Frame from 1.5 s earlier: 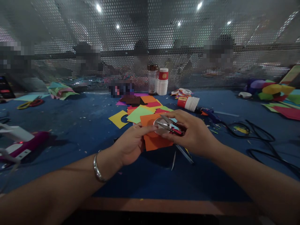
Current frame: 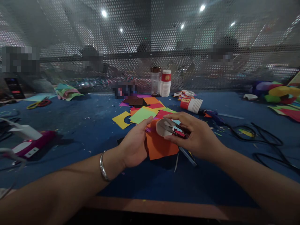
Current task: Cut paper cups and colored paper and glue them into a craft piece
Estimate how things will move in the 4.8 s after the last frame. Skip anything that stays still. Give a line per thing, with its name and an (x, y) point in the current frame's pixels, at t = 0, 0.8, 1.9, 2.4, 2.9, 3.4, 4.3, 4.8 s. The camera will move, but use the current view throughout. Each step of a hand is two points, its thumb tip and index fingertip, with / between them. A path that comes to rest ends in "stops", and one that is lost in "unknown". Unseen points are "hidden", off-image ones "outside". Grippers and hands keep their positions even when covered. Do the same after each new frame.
red and black scissors: (177, 131) (177, 129) (183, 125) (183, 126) (182, 124) (181, 128) hidden hidden
left hand: (155, 120)/(170, 124) (168, 136)/(171, 127) (166, 132)/(168, 124) (167, 133)/(170, 127) (167, 134)/(169, 125) (174, 136)/(173, 128) (172, 132)/(172, 126) (173, 137)/(172, 125)
right hand: (165, 135)/(163, 119) (166, 136)/(164, 119) (171, 119)/(175, 130) (171, 118)/(174, 131) (169, 135)/(169, 119) (168, 138)/(166, 121) (173, 118)/(178, 127) (173, 118)/(179, 129)

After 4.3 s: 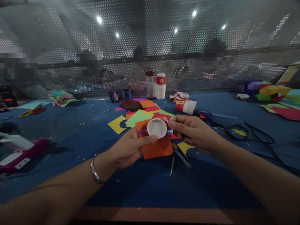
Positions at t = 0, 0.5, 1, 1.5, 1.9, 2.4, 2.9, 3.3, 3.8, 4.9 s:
white paper cup base with orange paper: (155, 134) (158, 138) (156, 139) (154, 141) (154, 143) (152, 145) (153, 145) (152, 145) (151, 143) (157, 142)
left hand: (164, 136)/(165, 129) (166, 141)/(165, 128) (164, 145)/(165, 134) (159, 147)/(162, 139) (161, 150)/(164, 143) (157, 153)/(155, 149) (160, 151)/(160, 146) (161, 153)/(160, 146) (160, 150)/(155, 144) (153, 127)/(162, 129)
right hand: (165, 122)/(171, 130) (165, 122)/(173, 132) (165, 124)/(175, 133) (164, 129)/(174, 136) (164, 133)/(174, 138) (163, 132)/(175, 136) (160, 132)/(168, 131) (159, 140)/(164, 139) (158, 140)/(165, 136) (157, 138)/(165, 132)

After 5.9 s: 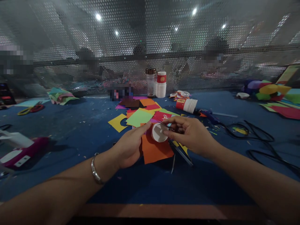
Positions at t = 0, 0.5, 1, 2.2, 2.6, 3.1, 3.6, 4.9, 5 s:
white paper cup base with orange paper: (157, 139) (157, 139) (157, 139) (155, 134) (153, 134) (151, 137) (152, 141) (151, 146) (151, 146)
left hand: (152, 124)/(161, 127) (168, 140)/(167, 132) (168, 143)/(167, 134) (162, 140)/(159, 133) (161, 137)/(156, 137) (158, 142)/(157, 141) (158, 146)/(155, 145) (155, 150)/(151, 149) (154, 151)/(152, 149)
right hand: (162, 133)/(159, 127) (163, 134)/(160, 128) (163, 135)/(161, 127) (162, 132)/(170, 128) (161, 132)/(169, 129) (163, 128)/(171, 135) (161, 131)/(174, 141) (162, 138)/(173, 145) (162, 138)/(172, 145)

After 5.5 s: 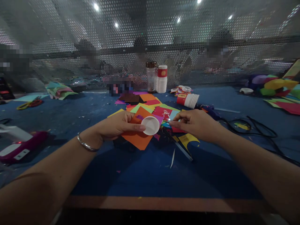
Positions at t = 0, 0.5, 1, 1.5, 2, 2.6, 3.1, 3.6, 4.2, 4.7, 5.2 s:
red and black scissors: (175, 125) (180, 127) (185, 130) stops
blue hot glue gun: (209, 109) (209, 109) (210, 107) (216, 102) (208, 100) (191, 97) (186, 98) (187, 97) stops
left hand: (150, 131)/(150, 131) (152, 132)/(151, 130) (152, 132)/(153, 127) (152, 133)/(153, 130) (152, 131)/(154, 126) (154, 130)/(154, 125) (153, 131)/(155, 127) (153, 130)/(155, 125) stops
right hand: (168, 124)/(175, 128) (178, 122)/(183, 124) (197, 111)/(207, 110) (208, 103)/(220, 102) unknown

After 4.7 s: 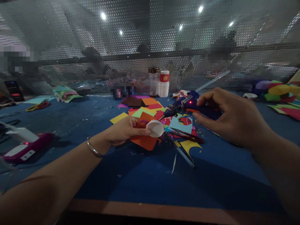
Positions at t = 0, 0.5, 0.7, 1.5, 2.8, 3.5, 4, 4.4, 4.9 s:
white paper cup base with orange paper: (150, 131) (149, 130) (149, 129) (149, 129) (147, 125) (148, 126) stops
blue hot glue gun: (189, 103) (189, 103) (189, 103) (190, 103) (212, 83) (224, 73) (243, 58) (251, 51) (240, 71)
left hand: (155, 135)/(156, 130) (154, 134)/(157, 129) (154, 134)/(157, 129) (153, 133)/(155, 127) (152, 128)/(152, 123) (152, 129)/(153, 124) (152, 130)/(153, 126) (152, 130)/(153, 125) (154, 132)/(156, 126)
right hand: (195, 113)/(199, 109) (195, 114)/(199, 109) (196, 114)/(200, 109) (197, 113)/(202, 110) (209, 90)/(219, 90) (224, 82)/(229, 86) (238, 71)/(246, 80) (245, 65)/(248, 79) (220, 81)/(228, 89)

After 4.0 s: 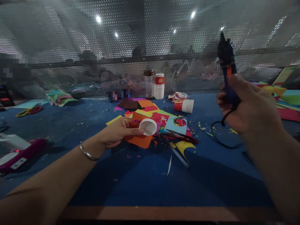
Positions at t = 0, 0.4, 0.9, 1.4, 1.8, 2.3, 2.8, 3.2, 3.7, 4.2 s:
white paper cup base with orange paper: (143, 129) (143, 128) (145, 129) (146, 131) (149, 135) (144, 124) (141, 120) stops
blue hot glue gun: (228, 64) (234, 58) (225, 76) (182, 102) (175, 107) (182, 105) (178, 106) stops
left hand: (148, 133)/(149, 129) (147, 132)/(149, 128) (149, 134)/(151, 128) (150, 136)/(153, 130) (152, 140)/(155, 133) (147, 128)/(148, 122) (146, 122)/(146, 114) stops
right hand: (224, 76)/(232, 84) (230, 71)/(234, 83) (209, 85)/(217, 92) (168, 121)/(172, 117) (160, 128)/(168, 126) (167, 118)/(179, 127) (167, 118)/(174, 124) (167, 118)/(175, 125) (167, 117)/(177, 126) (167, 116)/(177, 126)

